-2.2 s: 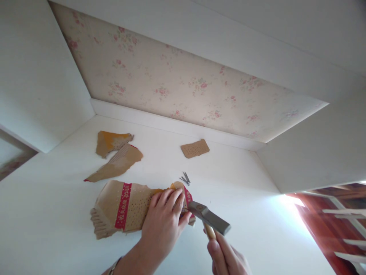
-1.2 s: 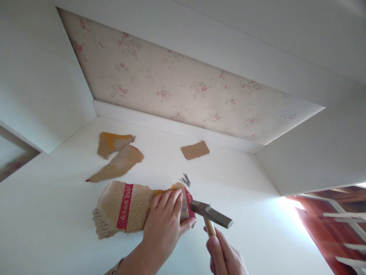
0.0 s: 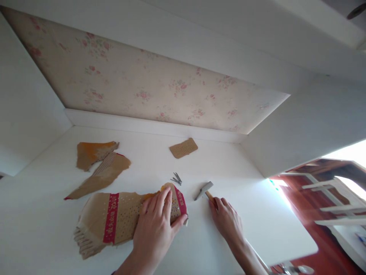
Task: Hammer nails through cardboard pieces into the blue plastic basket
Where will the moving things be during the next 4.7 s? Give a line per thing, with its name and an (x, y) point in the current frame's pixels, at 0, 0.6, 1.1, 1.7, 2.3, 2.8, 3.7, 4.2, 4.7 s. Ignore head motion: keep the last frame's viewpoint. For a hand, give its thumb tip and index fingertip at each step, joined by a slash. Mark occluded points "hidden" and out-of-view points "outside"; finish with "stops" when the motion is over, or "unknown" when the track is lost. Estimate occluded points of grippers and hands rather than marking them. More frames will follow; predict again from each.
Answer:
hammer with wooden handle: (220, 209) (231, 223) (231, 223) (231, 223) (231, 223) (231, 223) (231, 223) (229, 219) (228, 218)
small metal nail: hidden hidden hidden (193, 192) (177, 196) hidden hidden hidden hidden
left hand: (180, 211)/(172, 191) (184, 210)/(174, 191) (183, 209)/(175, 192) (180, 209)/(175, 191) (177, 209)/(178, 197) (175, 208)/(181, 194) (174, 201)/(176, 199) (179, 198)/(179, 197) (180, 199)/(180, 197)
right hand: (212, 202)/(212, 204) (194, 183)/(191, 181) (183, 182)/(179, 184) (194, 201)/(190, 198) (183, 198)/(178, 199) (181, 203)/(178, 198) (221, 215)/(222, 206) (223, 219)/(224, 211) (221, 217)/(223, 212)

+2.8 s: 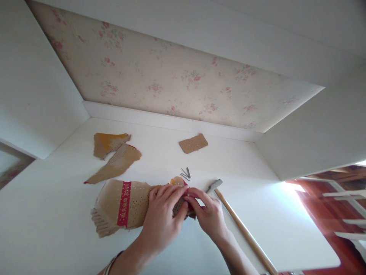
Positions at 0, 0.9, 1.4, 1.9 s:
left hand: (184, 201)/(190, 188) (183, 194)/(185, 193) (188, 192)/(188, 191) (189, 193)/(189, 191)
right hand: (190, 197)/(187, 192) (231, 213)/(232, 205) (232, 217)/(233, 209) (230, 216)/(232, 210)

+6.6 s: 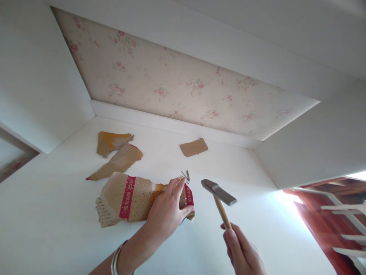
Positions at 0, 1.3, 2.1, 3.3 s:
small metal nail: hidden hidden (198, 175) (186, 201)
left hand: (190, 207)/(188, 179) (180, 186)/(181, 184) (180, 187)/(182, 186) (181, 190)/(183, 189)

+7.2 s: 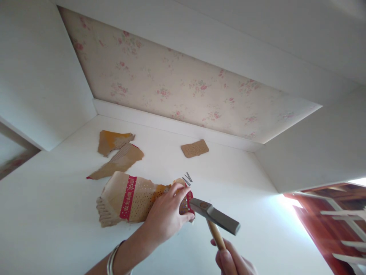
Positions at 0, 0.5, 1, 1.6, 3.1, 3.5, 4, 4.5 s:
hammer with wooden handle: hidden hidden hidden (220, 211) (228, 224) stops
small metal nail: hidden hidden hidden hidden (201, 179) (202, 211) (191, 210) (190, 210)
left hand: (191, 215)/(191, 190) (191, 215)/(192, 188) (191, 217)/(191, 188) (192, 208)/(189, 187) (183, 188)/(185, 190) (183, 189)/(186, 192) (184, 191)/(187, 196) (194, 210)/(194, 206)

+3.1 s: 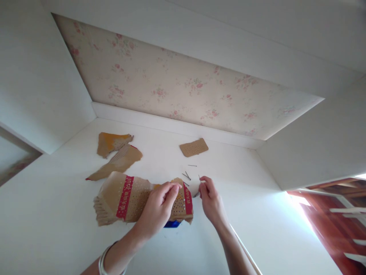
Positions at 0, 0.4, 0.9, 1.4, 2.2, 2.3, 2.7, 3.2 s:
small metal nail: (200, 178) (198, 209) (187, 208) (187, 209) (187, 210) (187, 210) hidden hidden
left hand: (178, 187)/(182, 189) (178, 188)/(183, 191) (180, 189)/(184, 194) (189, 208)/(190, 205) (183, 193)/(186, 203) (183, 193)/(186, 202) (189, 206)/(189, 210) (192, 217)/(193, 219)
right hand: (203, 184)/(199, 182) (202, 212)/(197, 207) (193, 210)/(186, 210) (191, 213)/(184, 215) (192, 214)/(185, 212) (192, 214)/(185, 213) (191, 215)/(183, 218) (188, 217)/(183, 215)

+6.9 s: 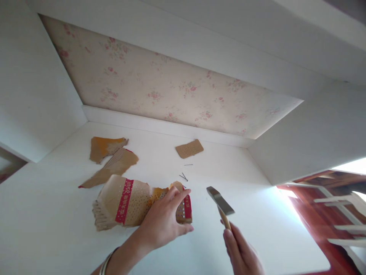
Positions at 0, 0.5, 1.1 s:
hammer with wooden handle: (226, 222) (218, 208) (221, 213)
left hand: (190, 229)/(190, 191) (184, 202)/(186, 191) (180, 193)/(183, 191)
right hand: (224, 227)/(221, 221) (217, 210)/(216, 207) (193, 168)/(193, 163)

